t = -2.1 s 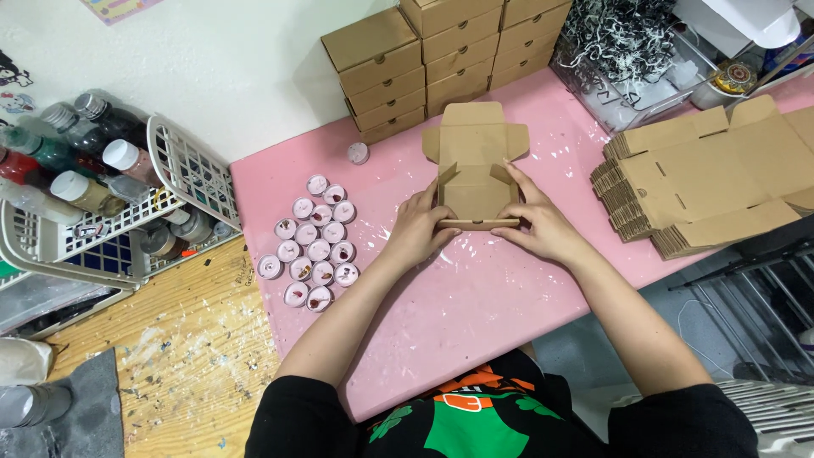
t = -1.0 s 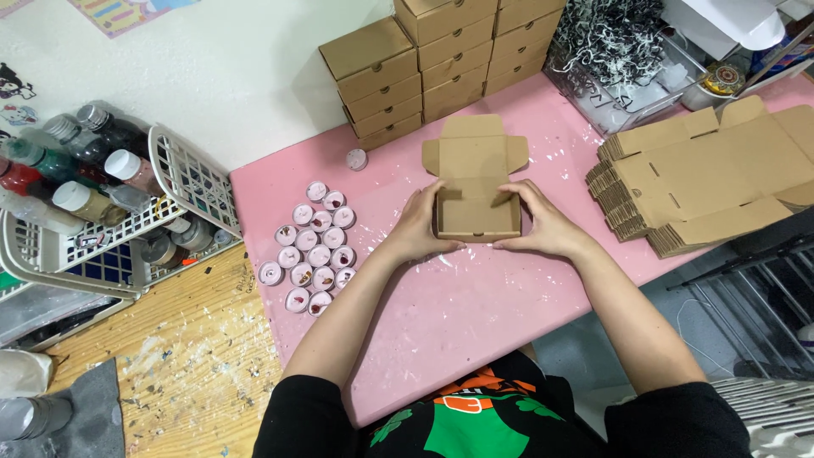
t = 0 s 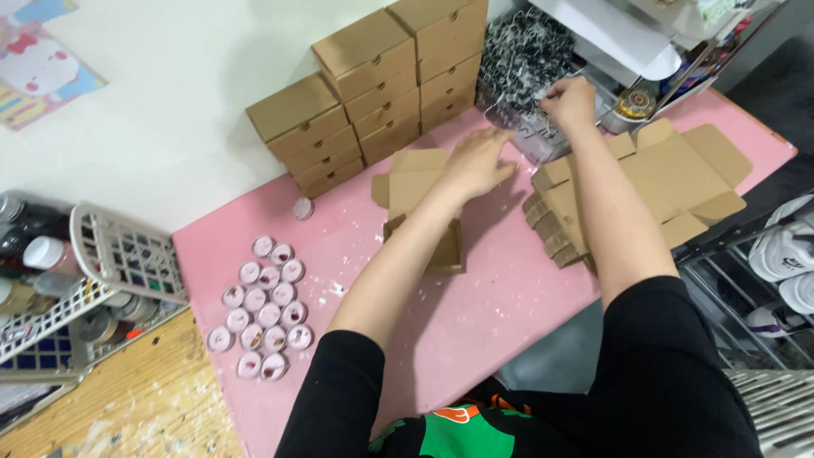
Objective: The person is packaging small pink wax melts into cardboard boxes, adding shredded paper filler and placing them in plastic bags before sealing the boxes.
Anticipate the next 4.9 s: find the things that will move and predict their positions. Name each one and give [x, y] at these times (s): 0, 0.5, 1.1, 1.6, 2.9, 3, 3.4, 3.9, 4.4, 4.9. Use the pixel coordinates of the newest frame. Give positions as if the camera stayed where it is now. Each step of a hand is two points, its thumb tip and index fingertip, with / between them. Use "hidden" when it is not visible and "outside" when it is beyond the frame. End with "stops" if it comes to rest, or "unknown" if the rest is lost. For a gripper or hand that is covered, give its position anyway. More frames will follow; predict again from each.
small brown cardboard box: [420, 219] [420, 219] [420, 219] [420, 219] [412, 233] [413, 232] [411, 233] [416, 230] [413, 226] [413, 224]
bunch of black and white shredded paper: hidden [554, 101] [508, 95] [440, 148] [413, 242] [415, 242] [419, 248] [425, 248] [420, 245] [418, 242]
left hand: [515, 166]/[511, 131] [538, 102]/[543, 87] [486, 78]/[499, 68] [430, 126]/[444, 121] [433, 276]/[426, 248] [434, 281]/[429, 254] [433, 269]/[408, 232] [450, 271]/[432, 241] stops
right hand: [544, 101]/[551, 92] [553, 120]/[571, 57] [519, 132]/[512, 112] [547, 106]/[562, 71] [433, 226]/[413, 202] [432, 226]/[415, 210] [453, 224]/[434, 218] [482, 177]/[465, 160] [547, 137]/[546, 130] [547, 125]/[542, 116]

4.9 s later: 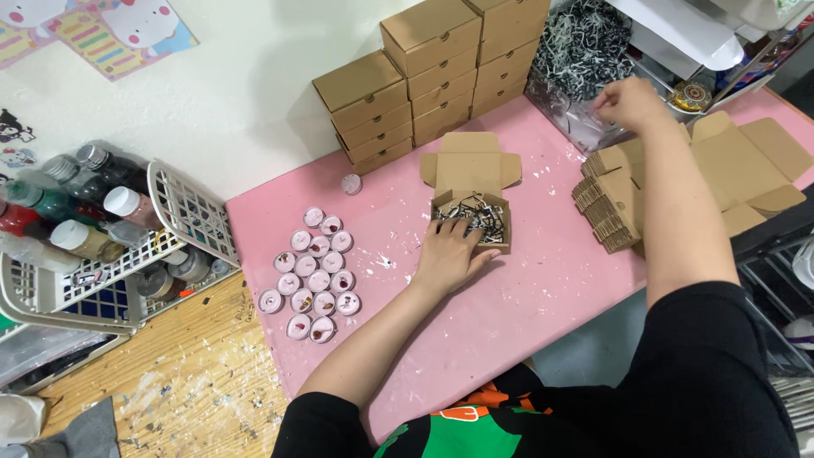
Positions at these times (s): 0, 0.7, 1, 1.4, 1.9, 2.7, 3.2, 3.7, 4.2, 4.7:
small clear plastic bag: [588, 120] [529, 132] [464, 179] [446, 199] [432, 214] [407, 216] [362, 184] [328, 179] [333, 179] [404, 229]
round pink wax melt: [351, 184] [351, 184] [351, 184] [351, 184] [351, 184] hidden hidden [349, 189] [366, 193] [390, 195]
left hand: [498, 255]/[479, 231] [462, 209]/[448, 181] [446, 198]/[431, 158] [439, 206]/[435, 199] [440, 221]/[433, 194] [383, 196]/[376, 192] [342, 181]/[335, 181] [321, 186]/[311, 180] [327, 188]/[318, 182] [392, 224]/[387, 218]
right hand: [600, 117]/[596, 108] [554, 130]/[563, 115] [485, 176]/[488, 155] [470, 199]/[466, 161] [462, 212]/[461, 203] [444, 237]/[440, 236] [418, 227]/[415, 204] [351, 202]/[362, 182] [370, 210]/[376, 185] [412, 199]/[391, 173]

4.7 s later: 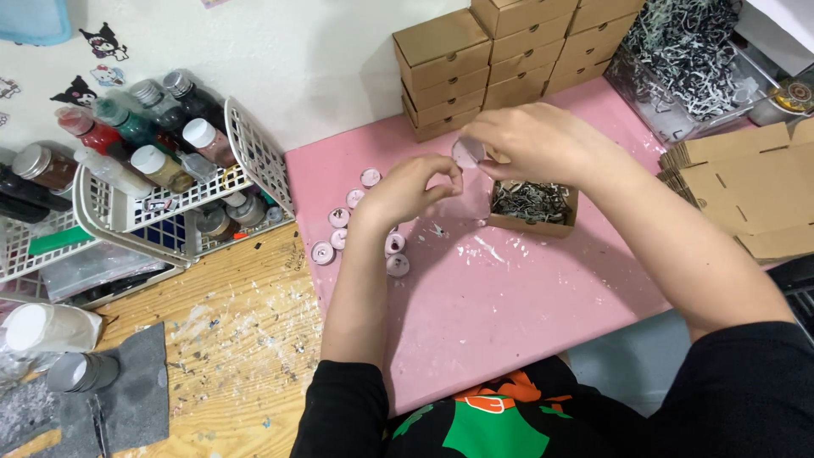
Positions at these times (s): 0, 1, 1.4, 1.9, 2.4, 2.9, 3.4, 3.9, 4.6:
small brown cardboard box: [533, 196] [533, 196] [533, 196] [533, 196] [533, 196] [533, 196] [541, 185] [546, 186] [552, 194]
small clear plastic bag: [469, 193] [497, 190] [512, 215] [486, 259] [481, 243] [553, 194] [534, 204] [542, 204] [542, 204]
round pink wax melt: [467, 153] [501, 174] [506, 202] [483, 255] [489, 250] [558, 196] [534, 206] [541, 205] [541, 205]
left hand: [456, 188]/[450, 181] [493, 162]/[487, 155] [504, 173]/[500, 154] [469, 225]/[464, 192] [473, 223]/[476, 218] [517, 181]/[516, 182] [502, 190]/[488, 178] [518, 238]/[502, 171] [535, 231]/[485, 157]
right hand: [483, 162]/[466, 133] [508, 188]/[496, 162] [524, 185]/[521, 166] [537, 233]/[536, 226] [514, 269]/[525, 255] [595, 189]/[594, 187] [562, 200]/[582, 199] [583, 190]/[577, 184] [584, 185]/[592, 165]

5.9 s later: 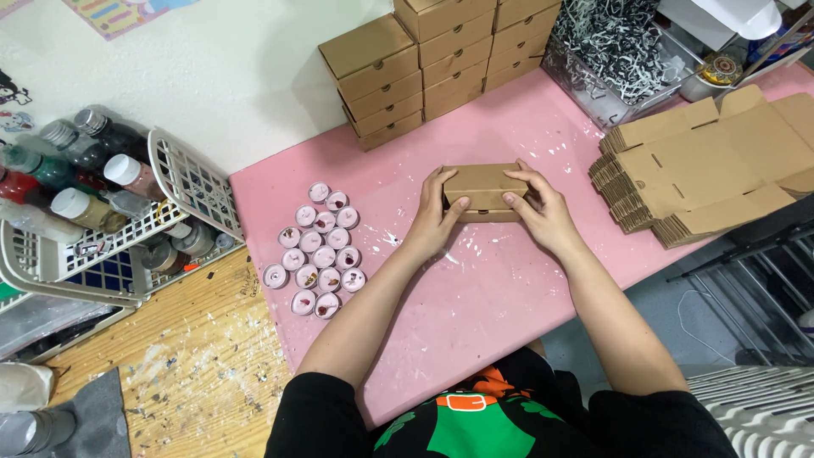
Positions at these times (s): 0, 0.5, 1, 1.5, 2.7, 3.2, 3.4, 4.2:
small brown cardboard box: [486, 192] [482, 191] [483, 173] [369, 51] [366, 33] stops
small brown cardboard box: [710, 155] [710, 155] [710, 155] [710, 155] [737, 146] [751, 151] [748, 155] [490, 175]
left hand: [467, 198]/[452, 168] [473, 211]/[453, 177] [473, 213]/[458, 157] [371, 87]/[324, 38] [510, 150]/[521, 133] [609, 191]/[622, 151] [605, 199]/[622, 172] [433, 181]/[427, 161]
right hand: [507, 196]/[506, 174] [508, 200]/[503, 181] [519, 174]/[519, 147] outside [607, 148]/[628, 128] [638, 165]/[639, 163] [641, 160]/[646, 158] [490, 239]/[484, 231]

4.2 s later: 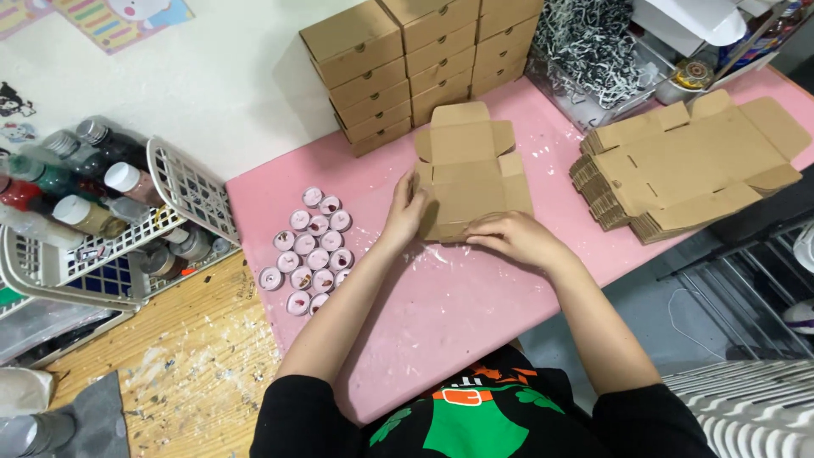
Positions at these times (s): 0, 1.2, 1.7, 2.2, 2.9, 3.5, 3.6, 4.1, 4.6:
small brown cardboard box: [467, 178] [451, 199] [456, 199] [458, 198] [463, 189] [470, 187] [473, 183] [487, 169] [495, 151]
left hand: [419, 187]/[413, 168] [459, 224]/[423, 177] [439, 290]/[437, 188] [446, 274]/[447, 189] [448, 239]/[440, 225] [453, 240]/[452, 220] [457, 234]/[458, 211] [502, 186]/[494, 150] [600, 98]/[602, 28]
right hand: [474, 241]/[468, 234] [486, 240]/[483, 179] [490, 233]/[490, 175] [489, 231]/[490, 176] [490, 237]/[490, 222] [490, 238]/[501, 228] [490, 235]/[494, 220] [617, 74]/[650, 39] [612, 55]/[617, 53]

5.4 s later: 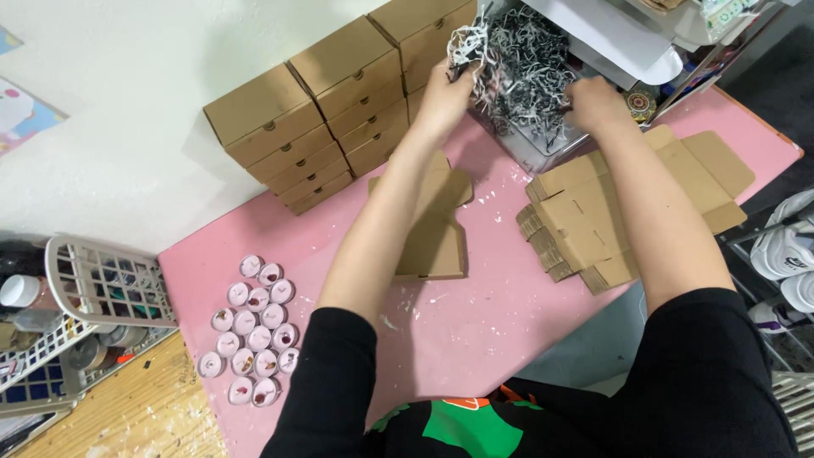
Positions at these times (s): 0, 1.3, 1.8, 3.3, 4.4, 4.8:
small brown cardboard box: [432, 229] [409, 245] [405, 248] [409, 241] [404, 253] [404, 253]
bunch of black and white shredded paper: [472, 55] [408, 256] [419, 260] [416, 260] [388, 296] [388, 296]
small clear plastic bag: hidden hidden hidden [480, 152] [361, 310] [361, 310]
left hand: [477, 67]/[483, 62] [369, 244]/[369, 212] [393, 244]/[406, 225] [403, 246]/[392, 217] [348, 288]/[349, 279] [354, 296]/[357, 284]
right hand: [566, 121]/[564, 105] [434, 274]/[424, 256] [457, 204]/[450, 183] [493, 154]/[493, 150] [378, 289]/[363, 273] [383, 296]/[371, 284]

